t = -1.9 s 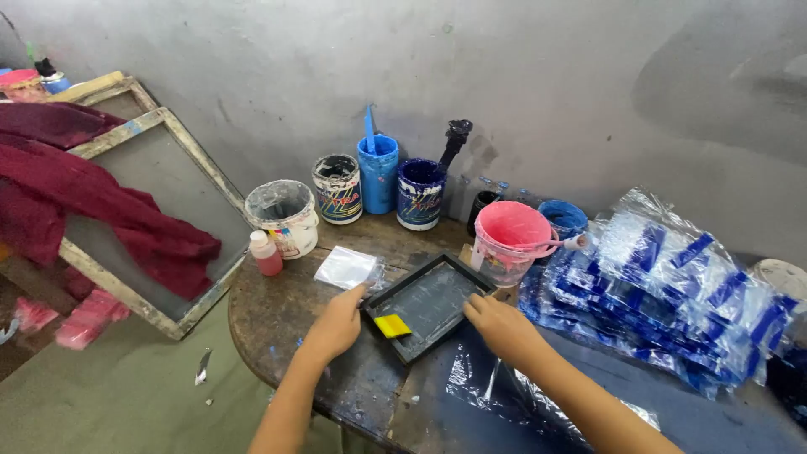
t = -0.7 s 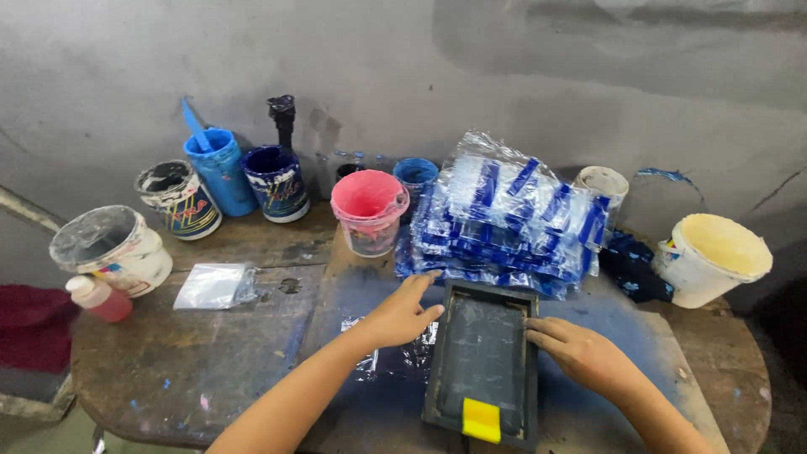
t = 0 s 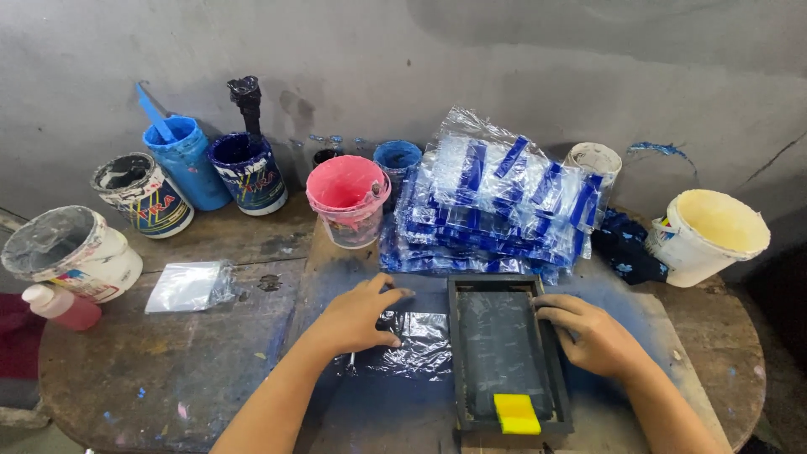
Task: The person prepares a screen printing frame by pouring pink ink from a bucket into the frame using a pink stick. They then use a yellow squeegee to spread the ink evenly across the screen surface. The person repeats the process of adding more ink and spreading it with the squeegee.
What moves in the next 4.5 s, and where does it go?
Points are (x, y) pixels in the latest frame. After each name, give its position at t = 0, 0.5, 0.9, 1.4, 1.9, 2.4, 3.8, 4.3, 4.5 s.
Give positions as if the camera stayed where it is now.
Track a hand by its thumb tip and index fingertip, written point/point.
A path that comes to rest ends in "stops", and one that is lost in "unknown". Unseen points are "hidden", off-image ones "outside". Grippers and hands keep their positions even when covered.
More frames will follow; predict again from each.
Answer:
yellow squeegee: (516, 414) (523, 407) (497, 412) (502, 403) (504, 401) (503, 408) (494, 415) stops
left hand: (397, 347)/(410, 296) (389, 342)/(403, 293) (407, 340)/(423, 301) (422, 345)/(428, 316) (418, 347)/(429, 323) stops
right hand: (557, 329)/(535, 317) (570, 327)/(546, 315) (546, 328)/(526, 318) (544, 320)/(522, 307) (542, 320)/(521, 306) (543, 326)/(523, 313) (547, 334)/(528, 325) stops

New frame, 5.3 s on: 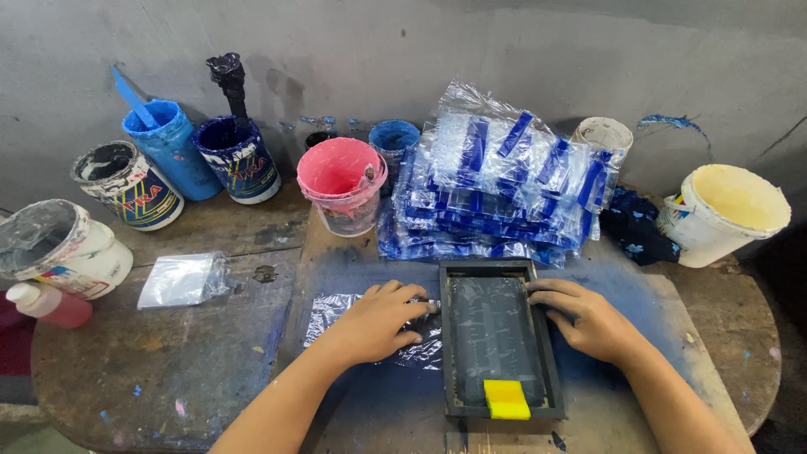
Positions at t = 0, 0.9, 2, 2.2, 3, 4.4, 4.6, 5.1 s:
black screen printing frame: (497, 337) (501, 337) (512, 340) (516, 339) (506, 339) (495, 333) stops
yellow squeegee: (506, 399) (509, 400) (520, 402) (524, 401) (515, 398) stops
left hand: (419, 337)/(426, 316) (418, 338)/(427, 317) (421, 338)/(427, 318) (418, 339)/(431, 314) (421, 338)/(429, 316) (421, 338)/(429, 317) (421, 335)/(431, 313) (400, 268)/(384, 251)
right hand: (548, 310)/(524, 297) (550, 312)/(528, 299) (562, 314)/(540, 299) (570, 316)/(550, 308) (556, 311)/(536, 297) (554, 312)/(532, 299) (554, 311)/(532, 297) (562, 298)/(543, 286)

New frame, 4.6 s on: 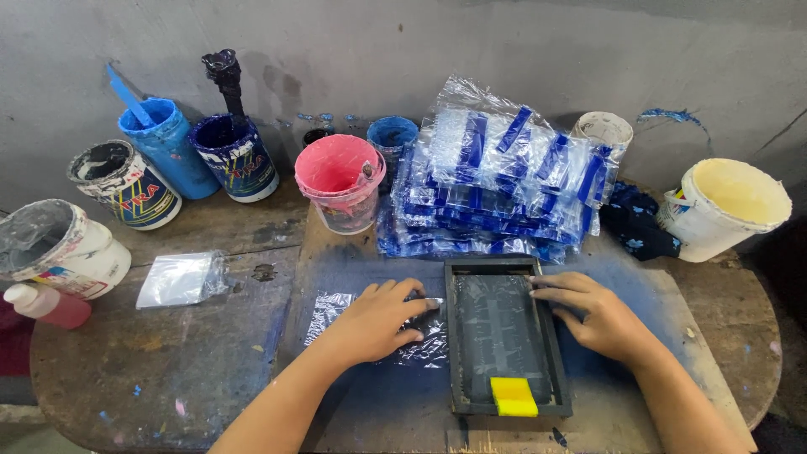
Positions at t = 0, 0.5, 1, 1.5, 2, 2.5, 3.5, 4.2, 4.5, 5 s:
pink ink bucket: (340, 183) (340, 183) (345, 180) (343, 182) (350, 196) (359, 207) (364, 233) stops
pink stirring stick: (366, 172) (366, 172) (366, 172) (375, 186) (404, 215) (423, 213) (438, 225) (430, 238) (448, 225) (436, 234)
left hand: (420, 333)/(430, 310) (398, 266)/(382, 249) (362, 229)/(306, 191) (362, 230)/(314, 184) (357, 238)/(310, 185) (359, 243)/(316, 189) (360, 254)/(334, 199) stops
right hand: (553, 307)/(531, 294) (561, 294)/(542, 282) (428, 206)/(425, 168) (385, 186)/(381, 171) (446, 240)/(437, 215) (463, 234)/(456, 222) (483, 245)/(476, 241) (475, 245)/(465, 242) (492, 238)/(486, 229) (481, 250)/(472, 244)

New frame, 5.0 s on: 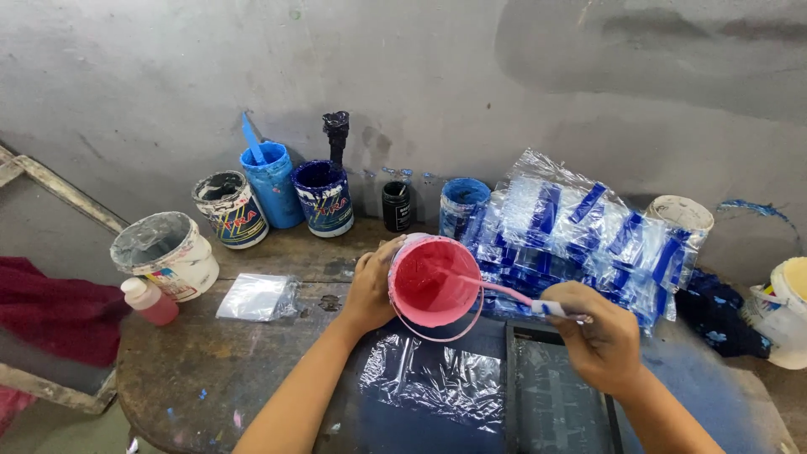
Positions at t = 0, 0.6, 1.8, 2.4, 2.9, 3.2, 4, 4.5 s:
pink stirring stick: (507, 291) (506, 298) (513, 289) (499, 302) (510, 307) (498, 313) (497, 288) (508, 295)
right hand: (556, 314)/(547, 306) (552, 315)/(546, 313) (560, 313)/(558, 308) (537, 331)/(525, 322) (555, 345)/(545, 338) (547, 352)/(517, 341) (544, 306)/(536, 295) (558, 310)/(549, 306)

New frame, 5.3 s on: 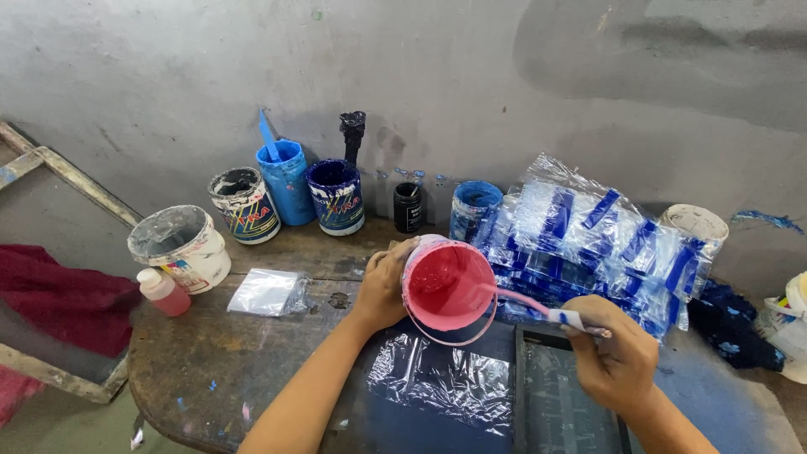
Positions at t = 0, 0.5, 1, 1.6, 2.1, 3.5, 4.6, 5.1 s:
pink ink bucket: (448, 284) (447, 283) (449, 284) (449, 285) (455, 291) (460, 289) (482, 307) (468, 286)
pink stirring stick: (525, 300) (524, 301) (527, 304) (518, 315) (523, 323) (577, 285) (680, 312) (659, 320)
left hand: (426, 295)/(415, 245) (427, 296)/(415, 244) (427, 295)/(415, 244) (427, 296)/(416, 246) (428, 301)/(423, 255) (432, 304)/(424, 249) (458, 337)/(450, 268) (452, 319)/(435, 252)
right hand: (570, 322)/(565, 314) (562, 330)/(553, 324) (568, 330)/(557, 335) (560, 334)/(555, 332) (552, 350)/(542, 348) (672, 271)/(669, 267) (779, 259)/(783, 266) (734, 260)/(739, 272)

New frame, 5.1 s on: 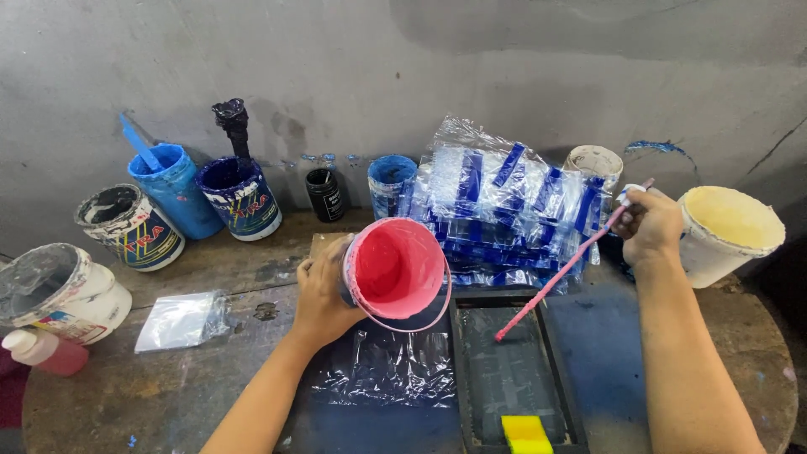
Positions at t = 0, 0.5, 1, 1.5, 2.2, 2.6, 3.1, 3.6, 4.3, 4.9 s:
pink ink bucket: (393, 269) (392, 270) (394, 270) (394, 272) (396, 273) (396, 273) (366, 243) (330, 230) (327, 224) (327, 224)
pink stirring stick: (575, 260) (576, 259) (577, 259) (582, 259) (591, 255) (524, 221) (436, 234) (376, 188) stops
left hand: (384, 305)/(352, 241) (384, 307)/(352, 242) (384, 307)/(352, 242) (385, 308)/(354, 243) (385, 309)/(354, 244) (385, 310)/(354, 243) (374, 294)/(329, 238) (353, 273)/(299, 237) (334, 269)/(301, 258) (326, 270)/(315, 269)
right hand: (628, 192)/(633, 203) (628, 193)/(636, 203) (631, 192)/(639, 203) (638, 191)/(646, 203) (660, 186)/(661, 193) (616, 179)/(614, 195) (496, 231)/(492, 231) (496, 224)/(459, 232) (482, 272)/(463, 259) (602, 260)/(647, 257)

